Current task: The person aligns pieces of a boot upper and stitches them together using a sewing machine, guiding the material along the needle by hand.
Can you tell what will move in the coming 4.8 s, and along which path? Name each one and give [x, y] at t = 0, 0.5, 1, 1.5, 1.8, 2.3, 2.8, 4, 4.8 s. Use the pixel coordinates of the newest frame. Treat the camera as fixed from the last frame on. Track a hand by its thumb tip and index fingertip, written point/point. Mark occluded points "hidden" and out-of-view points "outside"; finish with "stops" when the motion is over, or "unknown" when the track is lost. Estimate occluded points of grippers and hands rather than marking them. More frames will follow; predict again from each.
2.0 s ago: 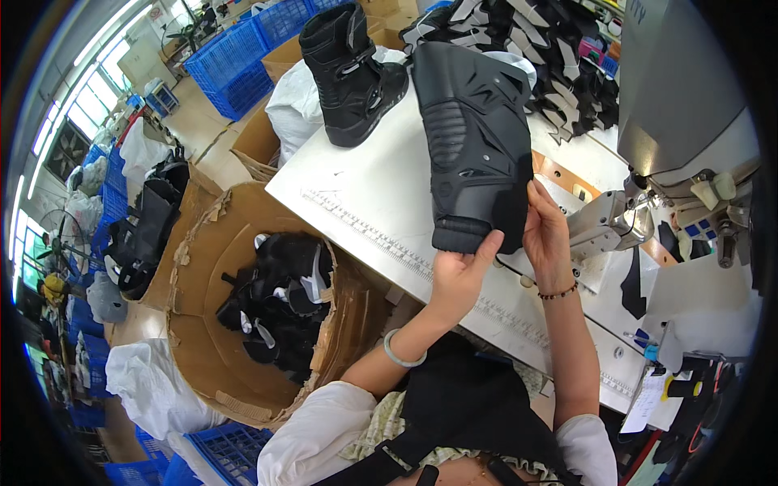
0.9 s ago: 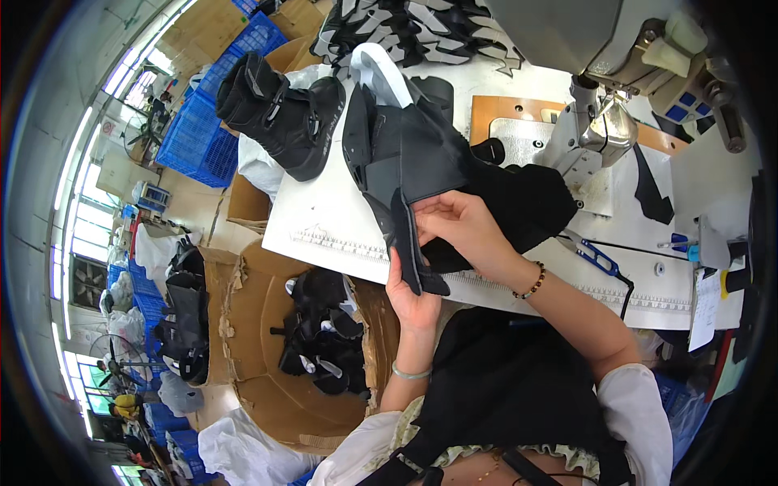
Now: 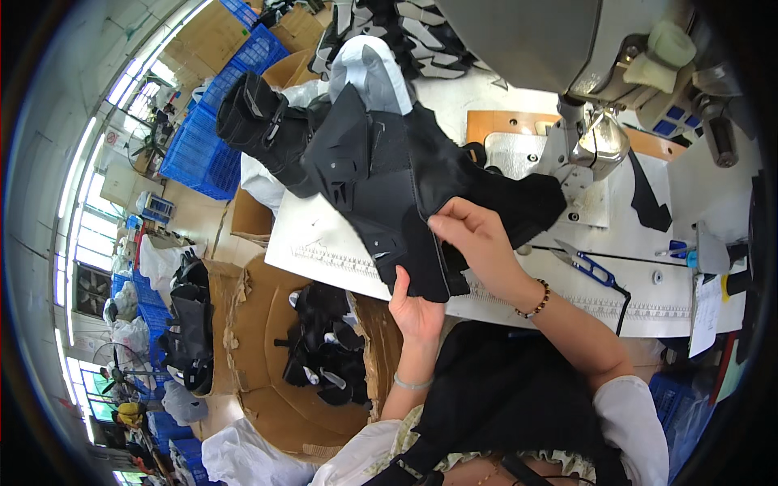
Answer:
black boot upper: [395, 180] [398, 171] [398, 103] [485, 116] [493, 129] [501, 131] [513, 140] [523, 154] [516, 134]
left hand: [392, 269]/[408, 240] [384, 258]/[402, 222] [400, 152]/[413, 124] [468, 99]/[464, 79] [505, 124]/[517, 110] [496, 138]/[510, 124] [508, 165]/[520, 150] [519, 192]/[532, 178] [534, 199]/[568, 151]
right hand: [430, 223]/[427, 227] [413, 192]/[417, 200] [478, 198]/[472, 192] [566, 92]/[578, 74] [551, 87]/[554, 76] [592, 120]/[594, 85] [609, 124]/[606, 116] [618, 149]/[619, 132] [564, 182]/[559, 194]

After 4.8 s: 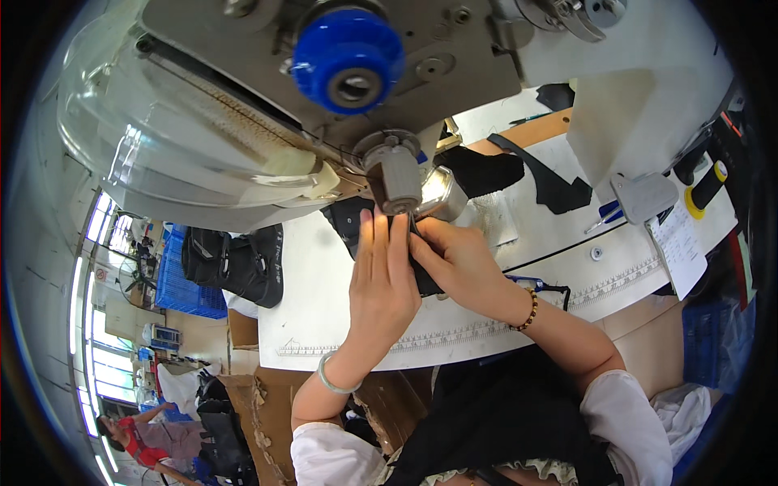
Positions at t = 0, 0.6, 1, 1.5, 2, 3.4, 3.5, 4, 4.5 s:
black boot upper: [355, 225] [395, 242] [378, 227] [364, 228] [361, 230] stops
left hand: [401, 262]/[401, 216] [376, 248]/[376, 214] [382, 254]/[389, 219] [391, 266]/[397, 222] [408, 273]/[403, 231] [404, 281]/[416, 235] [405, 282]/[416, 235] [408, 284]/[416, 235] [418, 270]/[415, 236]
right hand: [411, 242]/[419, 249] [417, 240]/[417, 242] [418, 243]/[425, 248] [416, 241]/[418, 241] [414, 227]/[410, 242] [483, 189]/[466, 179] [482, 189]/[462, 177] stops

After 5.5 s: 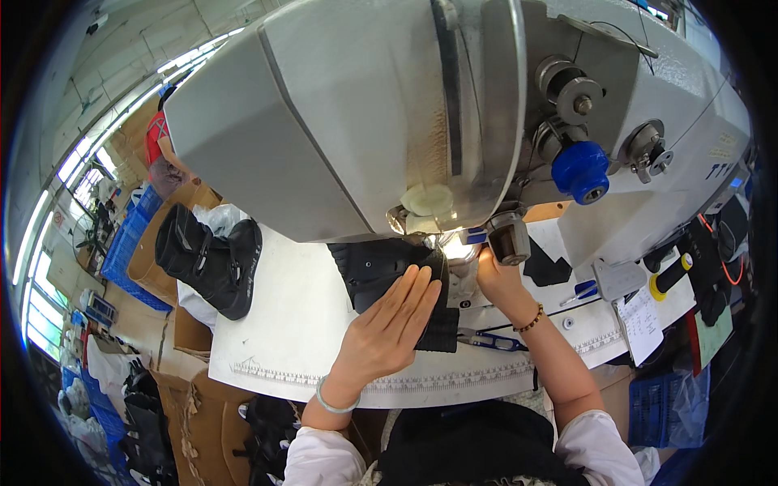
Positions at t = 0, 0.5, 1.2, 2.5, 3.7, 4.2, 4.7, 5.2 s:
left hand: [404, 327]/[432, 283] [403, 324]/[432, 283] [391, 319]/[427, 282] [387, 311]/[418, 275] [395, 299]/[415, 269] [387, 306]/[416, 271] [418, 326]/[437, 289] [372, 314]/[419, 290]
right hand: [488, 253]/[476, 240] [488, 250]/[476, 238] [489, 255]/[475, 242] [424, 298]/[428, 298] [416, 312]/[410, 288] [415, 311]/[413, 294] [438, 314]/[430, 279] [434, 317]/[442, 296]

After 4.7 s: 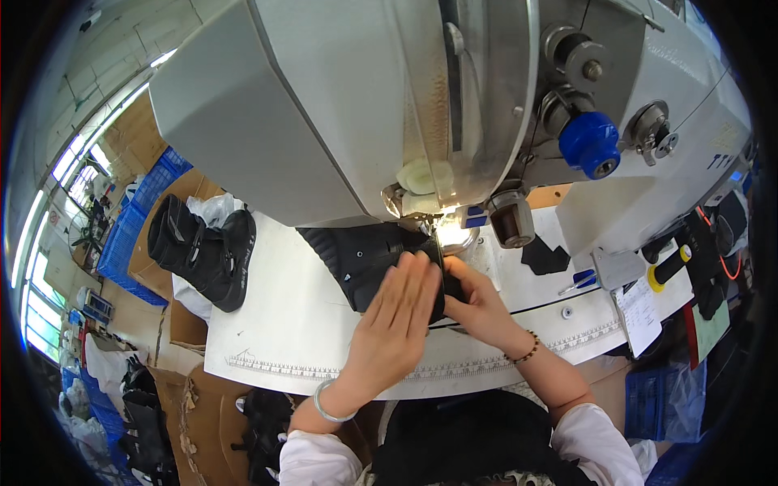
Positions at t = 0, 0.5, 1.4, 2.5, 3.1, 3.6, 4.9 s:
black boot upper: [371, 258] [382, 262] [373, 261] [363, 247] [366, 259] [381, 273] [381, 267]
left hand: [413, 316]/[432, 278] [365, 305]/[414, 280] [370, 315]/[392, 286] [376, 334]/[384, 313] [396, 303]/[395, 282] [386, 303]/[400, 287] [409, 298]/[414, 281]
right hand: [433, 304]/[425, 268] [429, 307]/[438, 285] [423, 306]/[439, 332] [453, 280]/[446, 282] [442, 294]/[438, 287] [454, 279]/[438, 292] [440, 278]/[432, 278]

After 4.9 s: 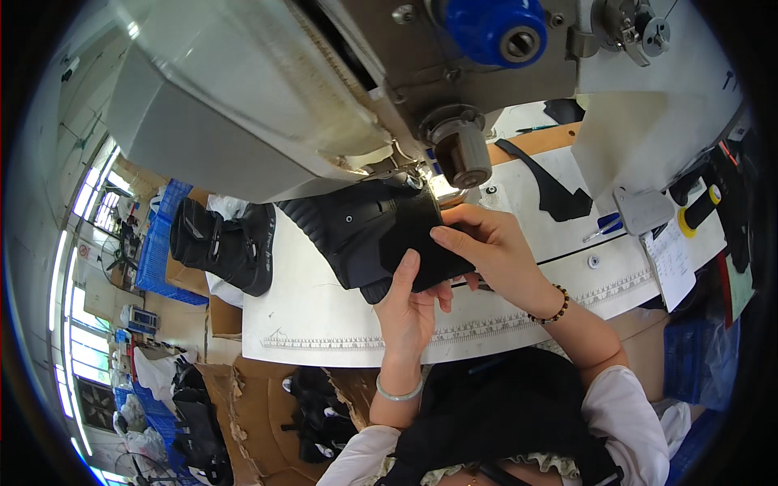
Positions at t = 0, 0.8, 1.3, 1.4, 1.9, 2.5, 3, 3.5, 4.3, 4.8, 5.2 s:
left hand: [410, 257]/[416, 239] [414, 257]/[399, 232] [410, 251]/[435, 237] [410, 255]/[434, 243] [416, 256]/[428, 247] [419, 253]/[433, 244] [411, 246]/[436, 236] [406, 234]/[424, 232] [405, 231]/[424, 237] [432, 251]/[416, 227] [432, 248]/[418, 226]
right hand: [438, 233]/[433, 233] [439, 253]/[442, 230] [448, 237]/[450, 198] [455, 232]/[455, 192] [456, 242]/[462, 207] [459, 238]/[476, 224] [455, 237]/[472, 222] [471, 237]/[458, 221] [461, 228]/[458, 219] [465, 237]/[453, 221] [462, 232]/[452, 215]

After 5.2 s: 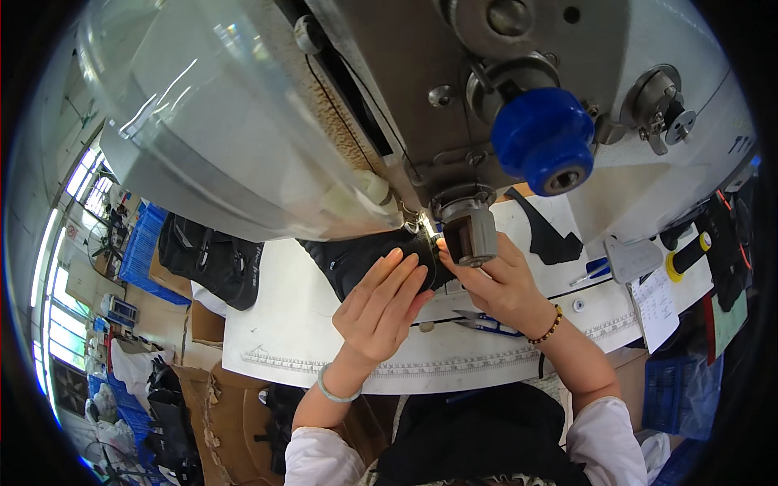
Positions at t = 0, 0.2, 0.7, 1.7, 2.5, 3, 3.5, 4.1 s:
black boot upper: [365, 255] [365, 254] [364, 253] [360, 246] [352, 244] [346, 244] [344, 244] [340, 248]
left hand: [427, 290]/[416, 268] [431, 293]/[422, 272] [423, 287]/[424, 281] [418, 270]/[417, 266] [411, 257]/[417, 252] [415, 258]/[419, 248] [411, 256]/[418, 241] [385, 266]/[401, 247]
right hand: [458, 276]/[450, 259] [454, 277]/[449, 259] [459, 275]/[450, 260] [450, 278]/[451, 260] [465, 264]/[461, 247] [467, 268]/[455, 245] [469, 246]/[466, 238] [461, 240]/[465, 235]

